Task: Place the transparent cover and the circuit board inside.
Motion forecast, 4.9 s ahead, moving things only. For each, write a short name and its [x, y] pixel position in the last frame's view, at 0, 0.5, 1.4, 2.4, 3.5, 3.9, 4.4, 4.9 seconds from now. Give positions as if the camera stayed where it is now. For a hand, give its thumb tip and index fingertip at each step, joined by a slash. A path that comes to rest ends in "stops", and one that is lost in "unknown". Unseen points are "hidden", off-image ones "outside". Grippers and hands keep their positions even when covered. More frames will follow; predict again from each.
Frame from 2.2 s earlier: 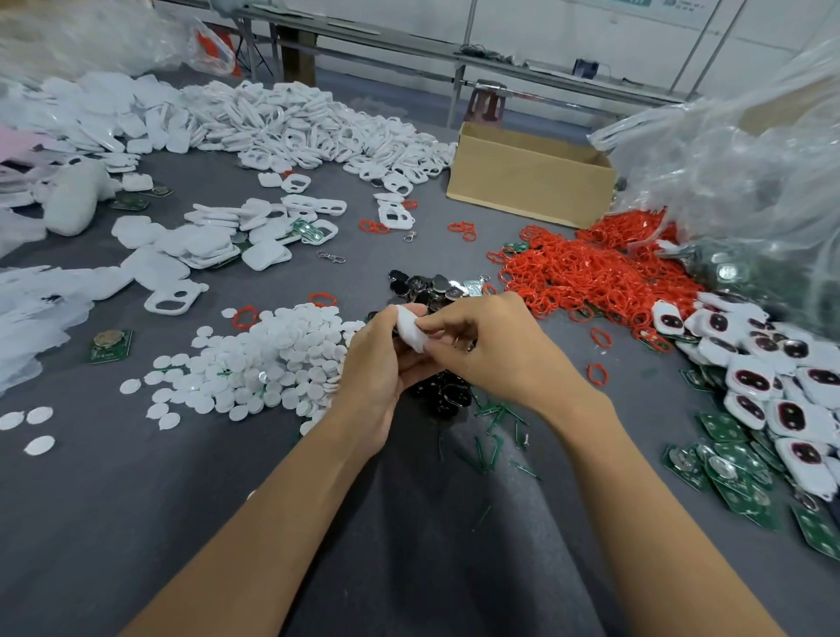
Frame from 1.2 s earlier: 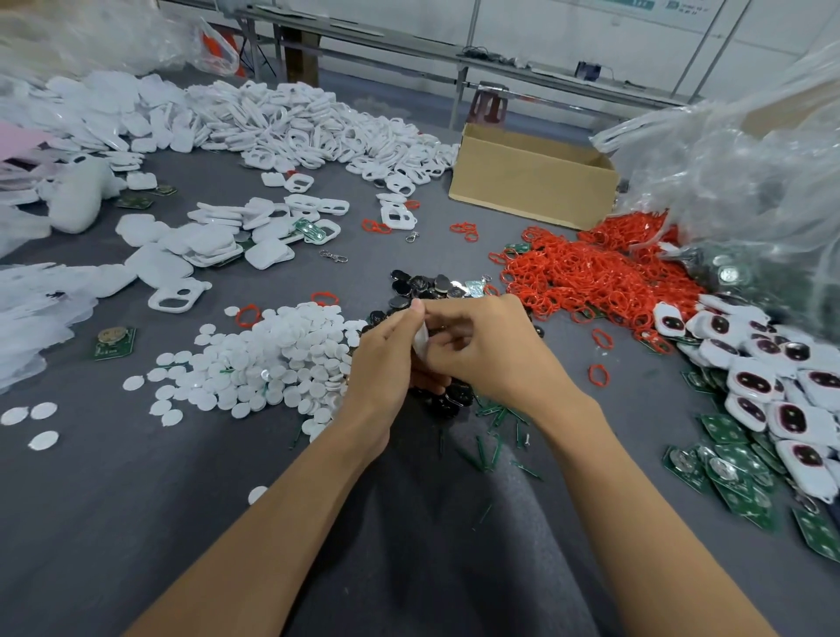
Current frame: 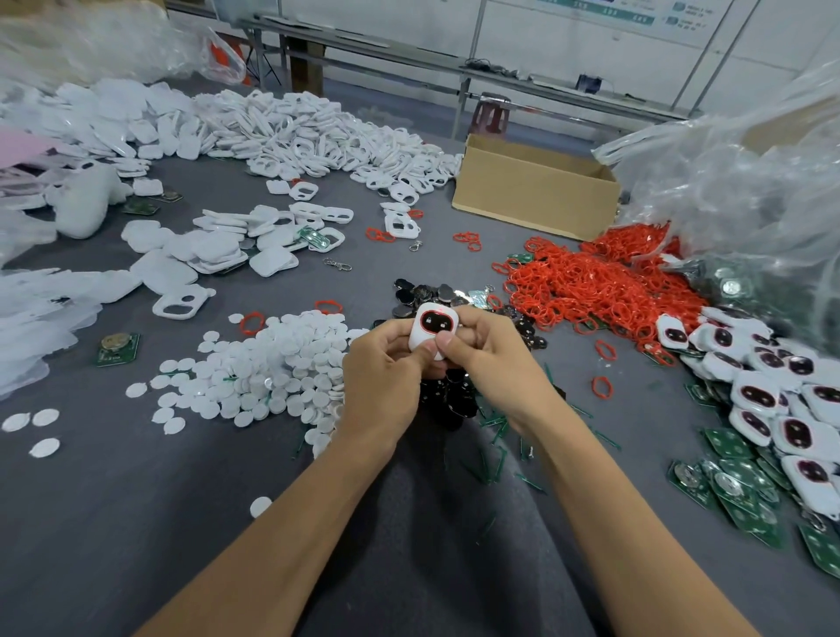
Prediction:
assembled white key fob with red-rimmed black face: [433, 328] [449, 321] [433, 321] [415, 330] [433, 323] [441, 331] [434, 318] [453, 327]
thin green circuit board strip: hidden hidden hidden hidden hidden hidden [489, 418] [494, 364]
left hand: [430, 343]/[438, 327] [431, 340]/[431, 319] [463, 309]/[438, 288] [454, 316]/[457, 321] [427, 305]/[441, 291] [447, 319]/[450, 298] [427, 307]/[442, 314] [440, 317]/[462, 318]
right hand: [437, 335]/[420, 321] [453, 321]/[449, 300] [430, 317]/[419, 307] [423, 364]/[396, 323] [439, 331]/[427, 300] [443, 340]/[444, 292] [504, 419]/[486, 414] [499, 359]/[498, 364]

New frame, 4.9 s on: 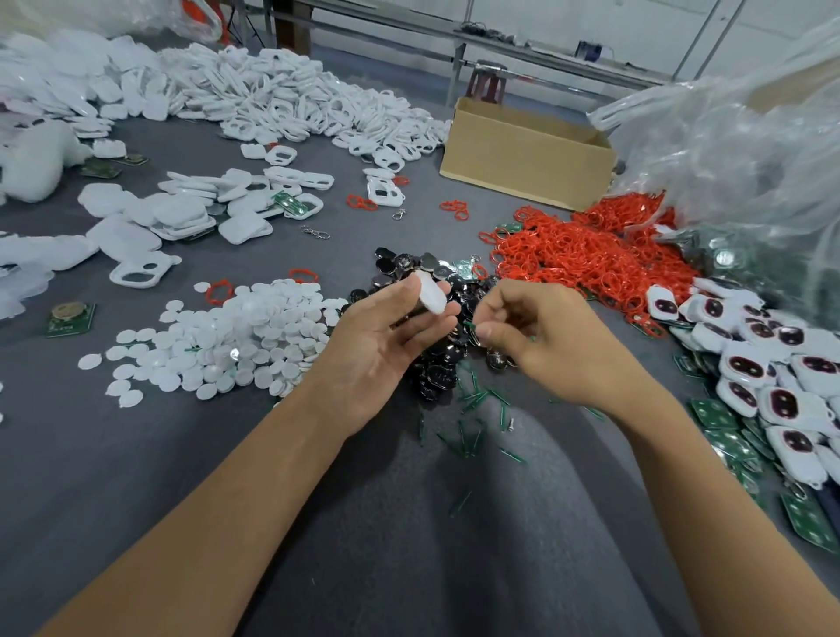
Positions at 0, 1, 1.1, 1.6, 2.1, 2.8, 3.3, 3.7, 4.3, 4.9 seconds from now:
thin green circuit board strip: [474, 332] [461, 313] [459, 315] [460, 310] [458, 320] [459, 320] [461, 319] hidden hidden hidden
left hand: [416, 282]/[441, 284] [452, 317]/[439, 273] [453, 319]/[436, 277] [442, 301]/[446, 270] [453, 315]/[446, 282] [454, 314]/[426, 279] [455, 316]/[441, 276] [457, 316]/[433, 272] [457, 308]/[416, 268] [458, 307]/[413, 271]
right hand: [479, 328]/[477, 332] [478, 316]/[471, 323] [479, 316]/[470, 323] [479, 308]/[473, 313] [482, 321]/[471, 328] [481, 334]/[474, 334] [473, 318]/[466, 325] [476, 321]/[464, 324] [468, 324]/[460, 328] [469, 320]/[462, 326]

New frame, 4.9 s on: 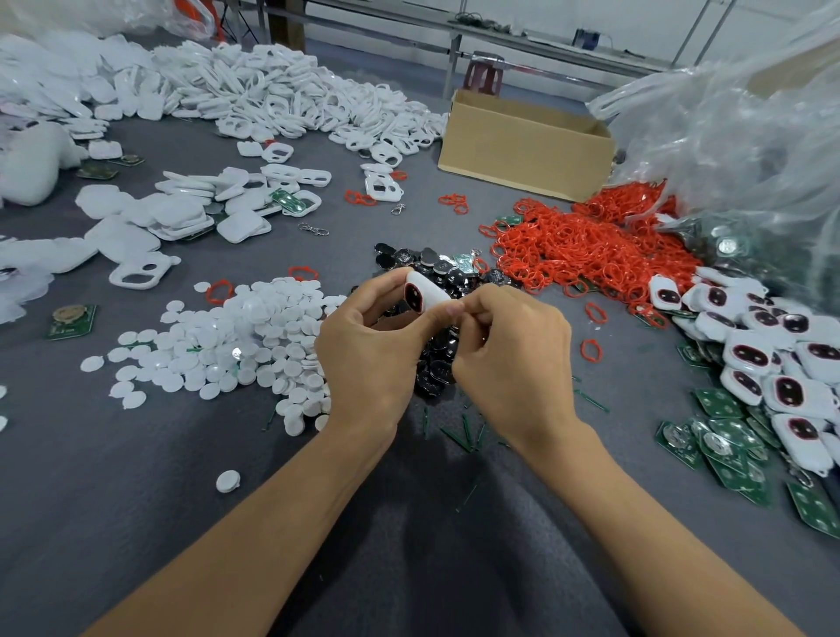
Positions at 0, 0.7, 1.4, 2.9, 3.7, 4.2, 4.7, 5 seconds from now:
assembled white key fob with red-rimmed black face: [424, 293] [431, 286] [435, 287] [429, 291] [424, 292] [415, 288] [435, 294] [445, 297]
left hand: [459, 302]/[413, 266] [425, 284]/[438, 273] [430, 285]/[445, 274] [468, 306]/[428, 266] [463, 303]/[416, 262] [453, 293]/[409, 272] [445, 297]/[445, 281] [462, 313]/[449, 287]
right hand: [470, 315]/[463, 321] [466, 303]/[450, 304] [465, 304]/[460, 305] [479, 322]/[468, 322] [473, 331]/[469, 328] [462, 318]/[464, 333] [473, 312]/[458, 322] [486, 319]/[469, 331]

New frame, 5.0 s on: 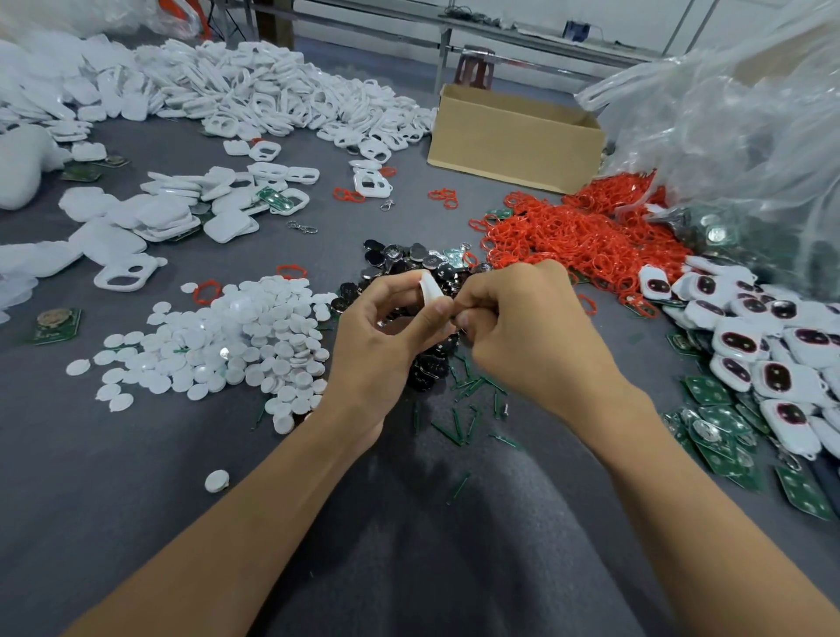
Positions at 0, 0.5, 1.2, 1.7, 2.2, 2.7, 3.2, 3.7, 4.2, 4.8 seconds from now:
assembled white key fob with red-rimmed black face: [432, 292] [415, 288] [406, 287] [392, 283] [430, 293] [446, 303] [444, 302] [451, 300] [454, 295] [447, 299]
left hand: [449, 306]/[436, 281] [447, 297]/[414, 266] [440, 291]/[397, 265] [413, 291]/[389, 261] [428, 313]/[423, 268] [435, 321]/[442, 272] [435, 314]/[441, 270] [442, 308]/[463, 291] [444, 306]/[463, 285] [453, 317]/[470, 299]
right hand: [474, 312]/[457, 325] [464, 312]/[452, 319] [457, 317]/[450, 323] [479, 314]/[454, 309] [436, 318]/[424, 302] [442, 329]/[431, 324] [435, 324]/[420, 311] [446, 325]/[427, 318] [443, 314]/[430, 312] [448, 335]/[432, 330]

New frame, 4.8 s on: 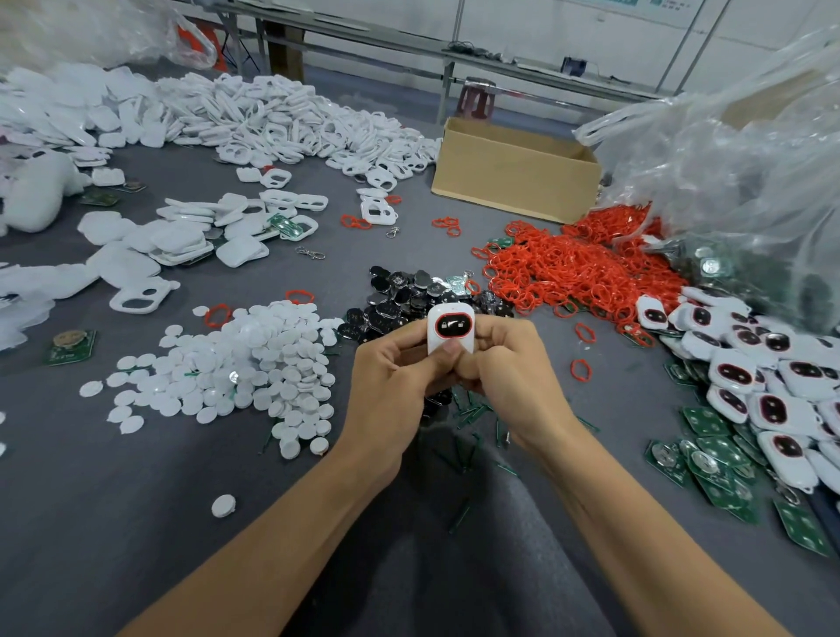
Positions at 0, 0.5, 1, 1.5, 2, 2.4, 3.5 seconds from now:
assembled white key fob with red-rimmed black face: [451, 328] [439, 316] [441, 321] [440, 332] [446, 326] [459, 343] [442, 352]
left hand: [457, 346]/[473, 329] [447, 338]/[449, 308] [443, 339]/[454, 324] [438, 345]/[452, 321] [440, 339]/[442, 312] [435, 342]/[450, 310] [433, 319]/[454, 301]
right hand: [452, 363]/[436, 358] [449, 343]/[427, 326] [454, 322]/[444, 289] [445, 333]/[435, 311] [454, 329]/[449, 310] [434, 336]/[442, 337] [421, 357]/[419, 382]

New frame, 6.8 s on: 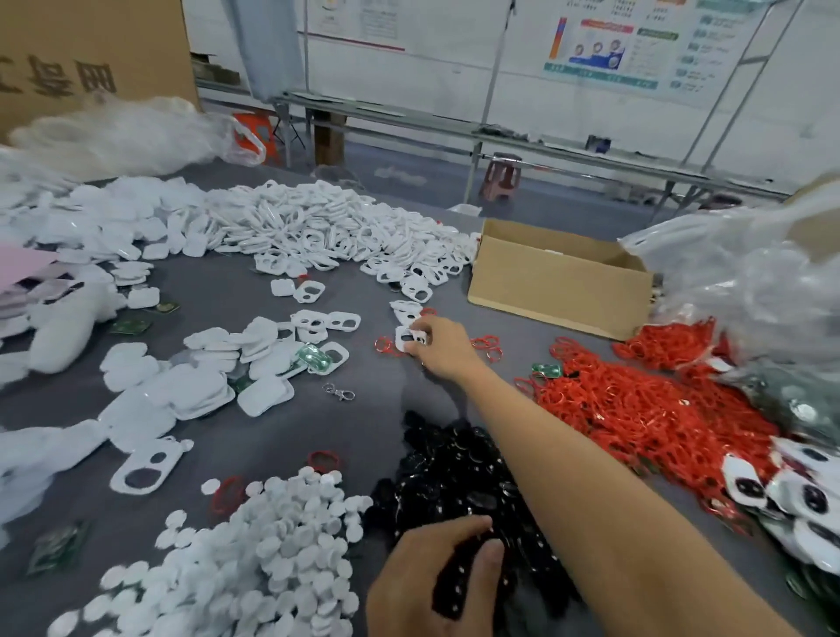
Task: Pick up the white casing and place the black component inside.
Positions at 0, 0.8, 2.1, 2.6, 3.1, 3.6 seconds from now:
white casing shell with oval opening: hidden [504, 580] [520, 611] [538, 599] [540, 631] [550, 635]
red oval ring: [383, 345] hidden [566, 618] [557, 600] [548, 598] [554, 594]

